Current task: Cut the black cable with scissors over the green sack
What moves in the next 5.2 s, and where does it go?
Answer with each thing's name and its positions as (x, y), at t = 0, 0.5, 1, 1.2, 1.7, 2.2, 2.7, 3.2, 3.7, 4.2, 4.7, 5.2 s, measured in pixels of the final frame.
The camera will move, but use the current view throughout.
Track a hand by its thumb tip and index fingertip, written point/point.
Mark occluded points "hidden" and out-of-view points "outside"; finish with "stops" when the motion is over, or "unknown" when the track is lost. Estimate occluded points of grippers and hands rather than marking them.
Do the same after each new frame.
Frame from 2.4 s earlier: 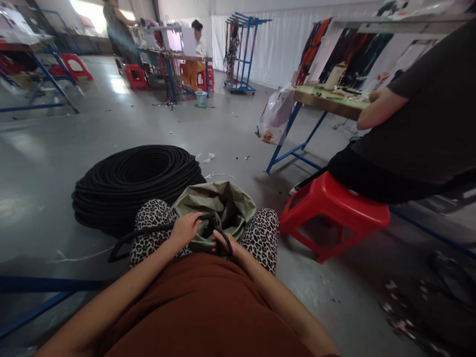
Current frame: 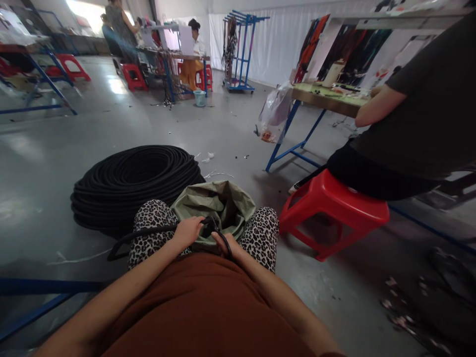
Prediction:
black cable: (159, 228) (160, 229) (159, 227) (157, 226) (151, 233) (155, 234) (156, 234) (156, 235) (155, 234) stops
left hand: (200, 224)/(205, 220) (200, 225)/(204, 223) (199, 224)/(204, 220) (197, 223)/(202, 219) (189, 212)/(187, 204) (195, 219)/(197, 214) (196, 225)/(202, 218) (197, 227)/(203, 220) (197, 227)/(204, 221) (202, 224)/(207, 218) (198, 223)/(203, 219) (198, 223)/(203, 220)

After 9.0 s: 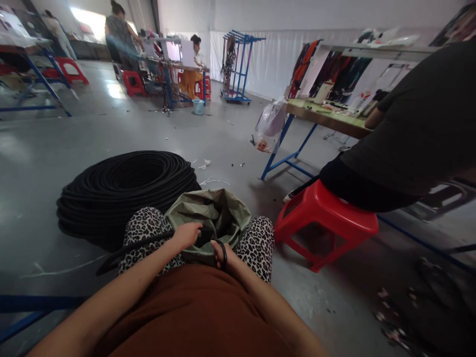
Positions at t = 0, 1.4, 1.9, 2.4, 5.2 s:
black cable: (156, 238) (153, 241) (160, 225) (160, 222) (156, 209)
black-handled scissors: (219, 244) (232, 237) (232, 238) (233, 238) (293, 229)
left hand: (197, 231)/(203, 229) (189, 242)/(197, 236) (129, 229)/(130, 226) (131, 228)/(133, 222) unknown
right hand: (207, 237)/(213, 252) (219, 227)/(221, 237) (221, 227)/(223, 237) (223, 230)/(225, 237) (283, 221)/(286, 233)

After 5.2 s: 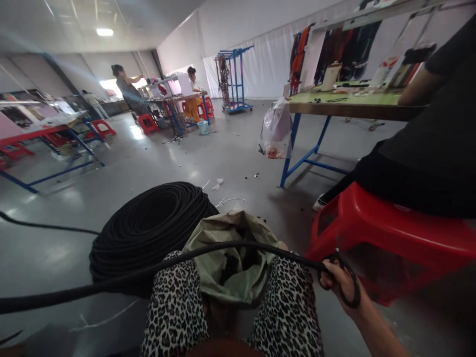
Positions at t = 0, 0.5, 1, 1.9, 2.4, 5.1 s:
black cable: (167, 263) (203, 287) (216, 282) (213, 255) (200, 271) (168, 305)
black-handled scissors: (340, 270) (375, 282) (345, 268) (285, 251) (260, 255) (258, 284)
right hand: (322, 260)/(330, 274) (351, 268)/(365, 290) (326, 259)/(339, 278) (274, 242)/(273, 254) (244, 250)/(249, 262) (239, 280)/(250, 286)

